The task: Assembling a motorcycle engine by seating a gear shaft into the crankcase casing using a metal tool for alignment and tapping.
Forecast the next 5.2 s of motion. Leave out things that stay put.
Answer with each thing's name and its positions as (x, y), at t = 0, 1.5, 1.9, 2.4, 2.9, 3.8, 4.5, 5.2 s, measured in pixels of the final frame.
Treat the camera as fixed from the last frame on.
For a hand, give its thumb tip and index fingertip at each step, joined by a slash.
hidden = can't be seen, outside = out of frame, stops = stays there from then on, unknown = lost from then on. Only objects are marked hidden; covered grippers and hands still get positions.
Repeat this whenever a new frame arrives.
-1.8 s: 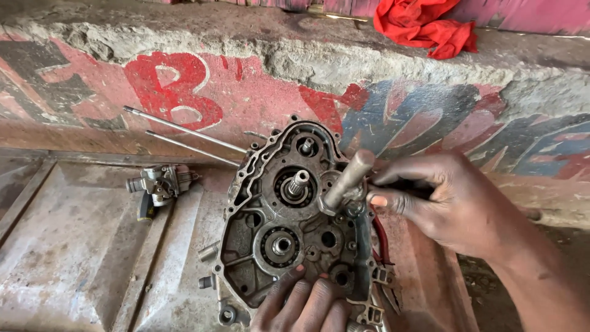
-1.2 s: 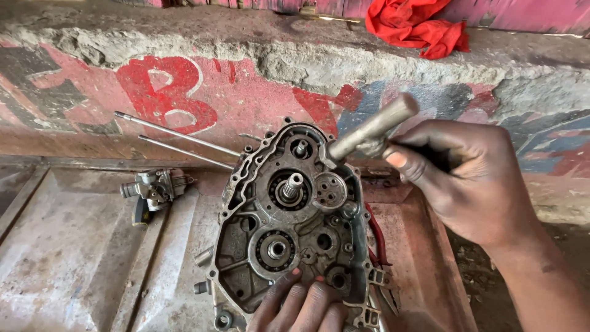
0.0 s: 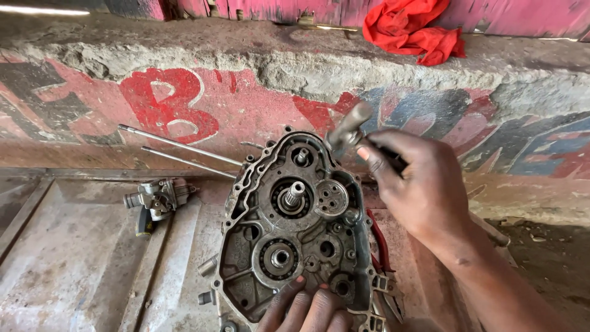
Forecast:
T-shaped metal hammer made from a welded bolt: (356, 137) (344, 134) (307, 158) (305, 163) (306, 159) (286, 205) (353, 146) (402, 126)
right hand: (363, 154)/(361, 144) (355, 159)/(351, 126) (340, 184)/(313, 150) (328, 181)/(309, 154) (330, 183)/(313, 149) (307, 226)/(299, 202) (364, 172)/(357, 153) (427, 142)/(389, 150)

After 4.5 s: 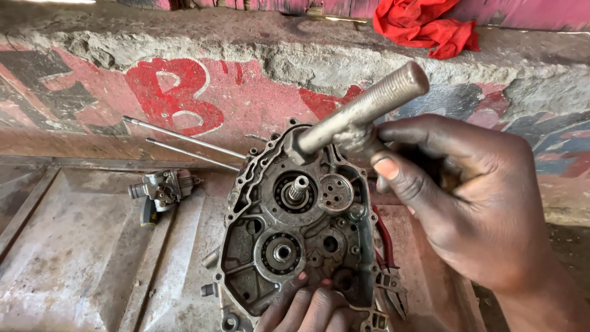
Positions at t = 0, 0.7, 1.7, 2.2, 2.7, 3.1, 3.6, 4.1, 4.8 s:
T-shaped metal hammer made from a welded bolt: (361, 136) (414, 116) (363, 159) (372, 161) (371, 158) (355, 174) (373, 162) (351, 180) (353, 179)
right hand: (372, 163)/(365, 143) (440, 132)/(398, 141) (351, 179)/(354, 171) (354, 184)/(351, 181) (353, 178)/(337, 179) (333, 196)/(328, 190) (344, 192)/(332, 194) (335, 193)/(334, 191) (327, 198)/(338, 199)

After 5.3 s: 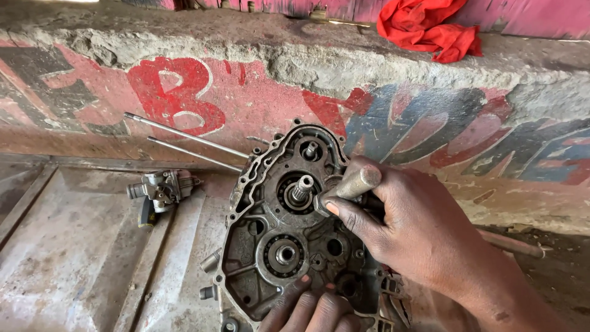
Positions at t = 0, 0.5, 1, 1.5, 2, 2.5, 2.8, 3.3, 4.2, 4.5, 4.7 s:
T-shaped metal hammer made from a welded bolt: (355, 186) (354, 188) (352, 197) (348, 190) (349, 191) (354, 188) (353, 190) (356, 187) (370, 197) (354, 231) (365, 224)
left hand: (338, 304)/(347, 318) (340, 308)/(352, 322) (336, 308)/(355, 321) (340, 312)/(358, 322) (346, 315)/(359, 321) (341, 316)/(357, 324) (342, 314)/(358, 325) (343, 313)/(359, 322) (346, 310)/(360, 319) (338, 315)/(356, 326) (337, 311)/(353, 322)
right hand: (330, 207)/(351, 206) (331, 212)/(337, 212) (329, 216)/(342, 214) (325, 214)/(330, 208) (327, 211)/(341, 205) (330, 209)/(343, 207) (331, 211)/(345, 209) (335, 207)/(347, 208) (344, 213)/(337, 222) (332, 248)/(353, 241) (336, 247)/(351, 243)

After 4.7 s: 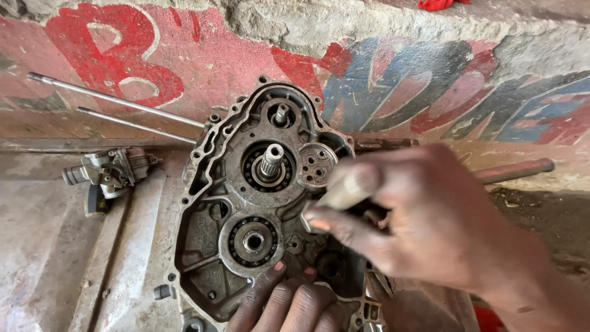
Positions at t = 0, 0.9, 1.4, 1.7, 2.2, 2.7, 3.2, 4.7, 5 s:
T-shaped metal hammer made from a welded bolt: (346, 196) (330, 210) (329, 208) (324, 208) (345, 161) (291, 194) (305, 184) (362, 67) (350, 70)
left hand: (315, 297)/(334, 305) (328, 294)/(337, 295) (322, 291)/(334, 298) (327, 291)/(333, 304) (336, 299)/(344, 308) (322, 307)/(336, 319) (316, 319)/(334, 319) (325, 299)/(339, 311) (319, 301)/(338, 308)
right hand: (312, 224)/(329, 219) (305, 233)/(335, 230) (301, 232)/(337, 225) (296, 233)/(337, 226) (314, 196)/(292, 175) (271, 221)/(273, 205) (276, 210)/(271, 202) (367, 112)/(356, 116) (352, 137)/(335, 139)

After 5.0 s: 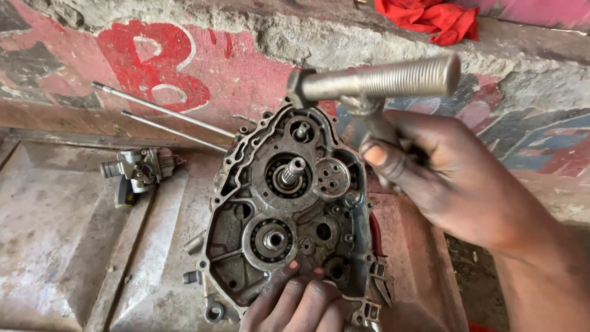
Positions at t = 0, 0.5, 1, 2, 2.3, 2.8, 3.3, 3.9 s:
T-shaped metal hammer made from a welded bolt: (371, 106) (367, 94) (313, 87) (297, 127) (305, 98) (314, 144) (349, 140) (340, 192)
left hand: (331, 300)/(346, 309) (328, 303)/(346, 313) (329, 293)/(338, 301) (326, 298)/(334, 306) (333, 300)/(342, 311) (329, 293)/(337, 305) (327, 292)/(341, 312) (334, 290)/(342, 318)
right hand: (368, 161)/(353, 161) (383, 143)/(380, 170) (370, 171)/(362, 123) (351, 172)/(327, 119) (369, 172)/(342, 113) (380, 187)/(351, 134) (408, 182)/(387, 137) (389, 208)/(370, 178)

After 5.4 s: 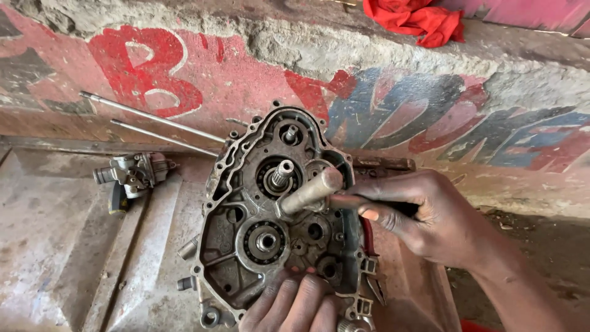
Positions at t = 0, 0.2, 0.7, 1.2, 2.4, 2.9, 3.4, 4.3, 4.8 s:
T-shaped metal hammer made from a welded bolt: (324, 197) (361, 171) (467, 120) (379, 187) (383, 192) (318, 219) (320, 235) (262, 204) (254, 220)
left hand: (344, 299)/(335, 303) (335, 289)/(333, 307) (355, 305)/(333, 305) (362, 311)/(334, 308) (337, 292)/(337, 308) (333, 297)/(332, 305) (352, 316)/(328, 311) (348, 320)/(328, 310) (335, 306)/(329, 305)
right hand: (362, 213)/(334, 192) (395, 193)/(377, 173) (450, 153)/(428, 151) (392, 196)/(383, 200) (391, 211)/(375, 198) (345, 239)/(317, 209) (341, 251)/(314, 216) (304, 228)/(267, 188) (295, 237)/(259, 200)

